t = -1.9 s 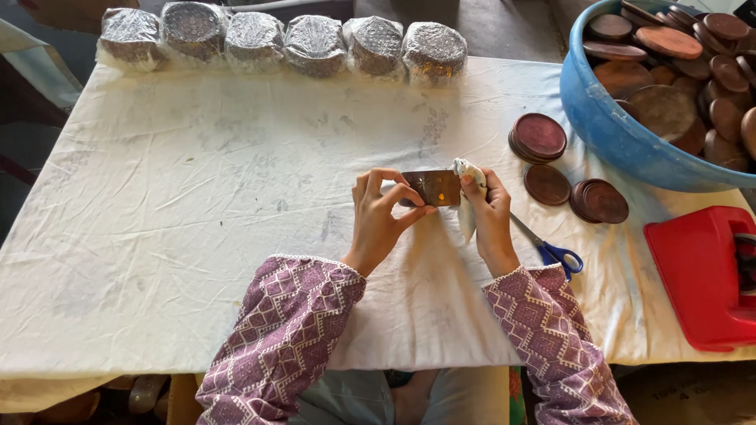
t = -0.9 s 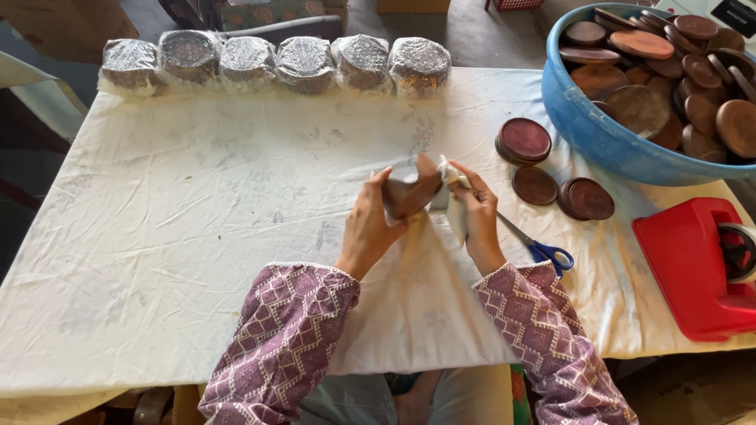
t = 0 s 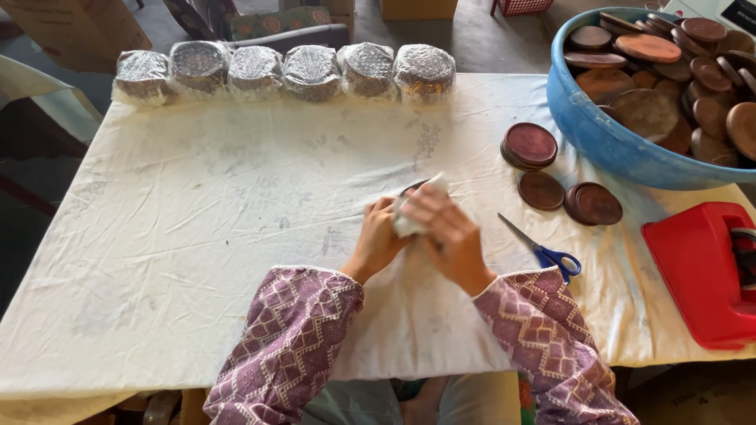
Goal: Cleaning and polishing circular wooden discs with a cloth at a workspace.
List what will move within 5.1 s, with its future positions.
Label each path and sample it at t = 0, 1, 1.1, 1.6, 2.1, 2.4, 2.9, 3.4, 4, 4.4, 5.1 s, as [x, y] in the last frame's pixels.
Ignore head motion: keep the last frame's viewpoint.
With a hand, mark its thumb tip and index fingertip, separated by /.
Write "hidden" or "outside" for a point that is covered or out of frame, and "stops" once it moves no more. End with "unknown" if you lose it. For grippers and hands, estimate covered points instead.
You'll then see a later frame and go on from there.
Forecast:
wooden coaster holder: [412, 196] [425, 212] [429, 207] [412, 201] [405, 199] [404, 202] [411, 211] [430, 217] [417, 203] [428, 201] [427, 206]
white polishing cloth: [417, 209] [461, 202] [466, 195] [430, 193] [434, 199] [425, 199] [436, 195] [448, 187] [443, 190] [441, 217] [432, 211]
left hand: [418, 234]/[417, 218] [432, 235]/[423, 189] [443, 234]/[402, 162] [421, 228]/[404, 194] [417, 217]/[392, 175] [410, 223]/[401, 207] [420, 225]/[407, 211] [447, 261]/[425, 186] [436, 236]/[397, 179] [424, 233]/[429, 193] [416, 229]/[427, 191]
right hand: [425, 222]/[405, 204] [457, 187]/[450, 178] [464, 185]/[457, 174] [439, 219]/[412, 201] [447, 209]/[434, 185] [433, 213]/[419, 197] [446, 199]/[433, 177] [461, 192]/[447, 178] [448, 199]/[453, 191] [428, 204]/[432, 196] [440, 213]/[432, 200]

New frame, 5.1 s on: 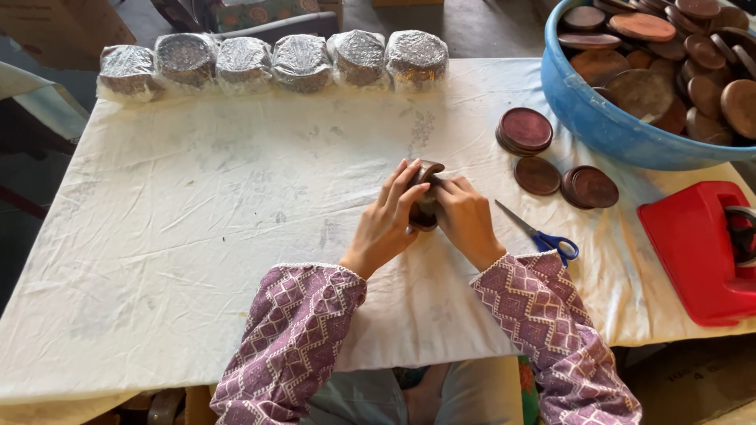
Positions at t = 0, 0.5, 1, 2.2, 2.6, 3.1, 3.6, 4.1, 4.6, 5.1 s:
white polishing cloth: [430, 201] [433, 231] [454, 183] [529, 210] [554, 197] hidden hidden hidden [418, 219] [388, 194]
brown wooden disc: [537, 176] [537, 176] [537, 176] [537, 176] [528, 172] [519, 173] [395, 195] [400, 192] [393, 195] [396, 208]
left hand: [414, 220]/[425, 181] [422, 213]/[427, 178] [420, 216]/[416, 175] [379, 174]/[370, 181] [378, 171]/[369, 177] [373, 170]/[366, 174] [376, 174]/[369, 175] [377, 175]/[370, 176] [357, 170]/[391, 155] [366, 177]/[409, 166]
right hand: [439, 203]/[430, 189] [431, 212]/[423, 206] [467, 187]/[460, 183] [520, 190]/[528, 187] [535, 180]/[552, 161] [507, 199]/[541, 168] [412, 219]/[404, 169] [419, 215]/[410, 163] [393, 226]/[394, 173] [389, 219]/[392, 197]

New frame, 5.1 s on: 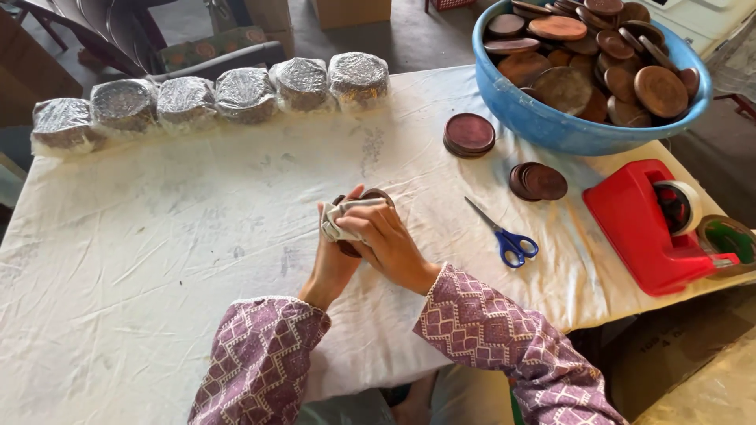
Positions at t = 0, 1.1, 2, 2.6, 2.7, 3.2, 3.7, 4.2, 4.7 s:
white polishing cloth: [341, 218] [339, 243] [520, 240] [586, 265] [587, 265] [484, 255] [453, 260] stops
blue-handled scissors: [502, 235] [502, 235] [495, 233] [559, 270] [561, 267] [573, 273] stops
brown wooden disc: [352, 230] [342, 222] [378, 245] [431, 255] [465, 223] [478, 226] stops
dark reddish wooden disc: hidden hidden hidden hidden hidden hidden hidden [609, 80] [545, 117]
left hand: [319, 204]/[362, 186] [300, 204]/[342, 179] [386, 233]/[395, 218] [440, 231]/[438, 225] [467, 201]/[465, 199] [497, 273]/[490, 235] [445, 257]/[441, 244] [445, 261]/[441, 249] [446, 262]/[442, 250]
right hand: [347, 242]/[345, 221] [347, 248]/[333, 242] [499, 243]/[521, 232] [558, 281]/[580, 274] [563, 279]/[584, 272] [493, 246]/[502, 230] [577, 127]/[583, 97] [629, 84]/[643, 72] [565, 146]/[557, 133]

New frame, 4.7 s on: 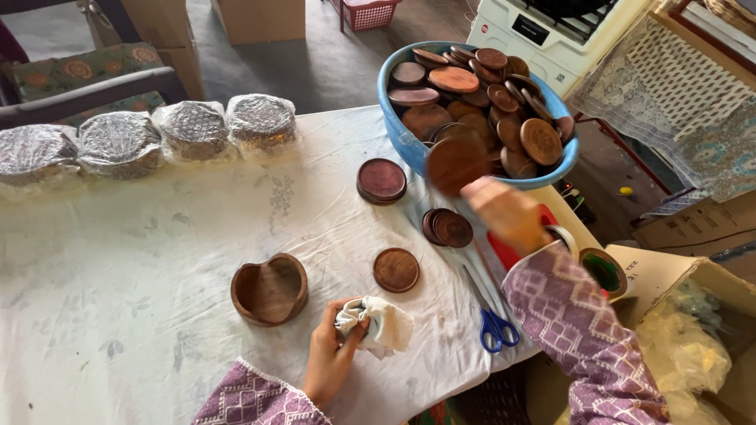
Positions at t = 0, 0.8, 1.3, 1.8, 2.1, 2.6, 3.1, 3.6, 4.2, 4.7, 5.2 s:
dark reddish wooden disc: [457, 165] [383, 175] [383, 175] hidden hidden hidden hidden hidden hidden hidden hidden
olive-brown wooden disc: [458, 136] [458, 136] [430, 139] [380, 171] [382, 171] [382, 171] hidden hidden hidden hidden hidden
smooth dark brown wooden disc: hidden hidden hidden [452, 144] [452, 144] [475, 108] [390, 174] [383, 168] [384, 170] hidden hidden
reddish-brown rimmed wooden disc: [425, 120] [425, 120] [425, 120] [425, 120] [425, 120] [425, 120] [425, 120] [425, 120] [429, 117] [382, 178] [377, 168]
right hand: [477, 195]/[469, 182] [485, 122]/[492, 106] [449, 166]/[449, 152] [397, 195]/[389, 183] [497, 116]/[502, 111] [486, 114]/[498, 101] [409, 183]/[408, 179] [385, 200]/[383, 178] [438, 121]/[454, 109] [412, 176]/[412, 168] [394, 199]/[392, 167]

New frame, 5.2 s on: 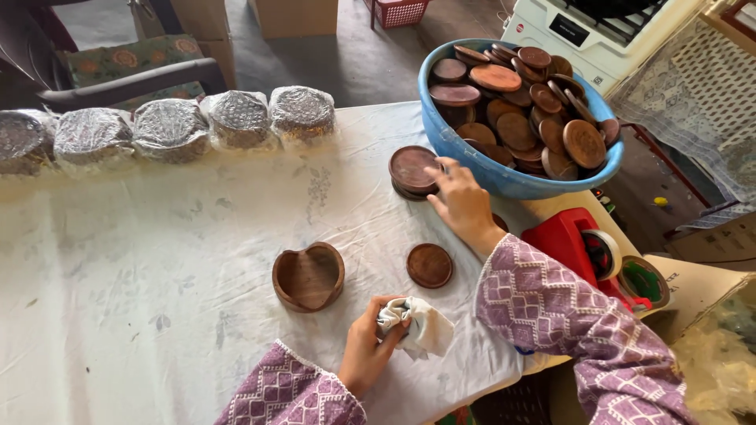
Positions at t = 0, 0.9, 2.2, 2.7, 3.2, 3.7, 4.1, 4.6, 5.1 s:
plain brown wooden disc: [516, 131] [525, 116] [428, 225] [433, 226] [433, 226] hidden hidden hidden hidden
carved dark wooden disc: hidden hidden [510, 114] [502, 112] [518, 109] [436, 218] [429, 222] [424, 225] [421, 227]
right hand: [429, 200]/[429, 168] [538, 110]/[542, 100] [430, 246]/[405, 212] [497, 101]/[506, 94] [547, 93]/[548, 87] [443, 197]/[443, 191] [443, 253]/[408, 204] [436, 249]/[408, 210] [431, 253]/[400, 213]

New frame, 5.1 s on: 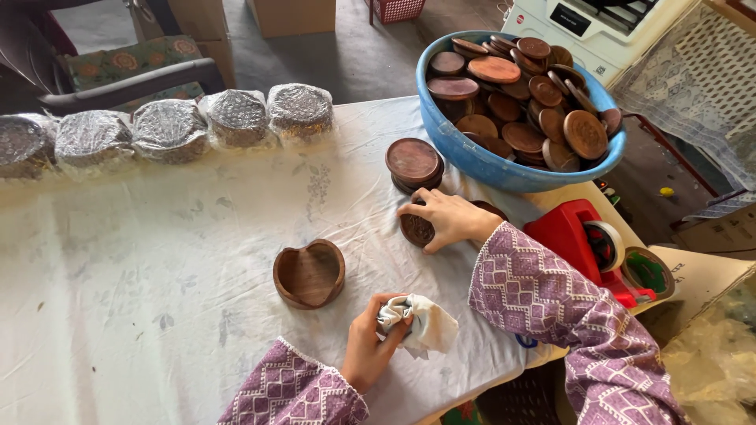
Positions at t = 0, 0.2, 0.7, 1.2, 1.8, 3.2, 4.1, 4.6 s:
light brown wooden disc: [476, 126] [476, 126] [476, 126] [476, 126] [481, 124] [434, 231] hidden hidden
small reddish-brown wooden disc: hidden hidden hidden hidden hidden [453, 186] [428, 223] [425, 226]
right hand: [429, 253]/[397, 213] [428, 249]/[400, 211] [491, 151]/[488, 134] [526, 126]/[526, 118] [479, 132]/[492, 115] [458, 186]/[459, 176] [427, 254]/[407, 204] [435, 254]/[404, 216]

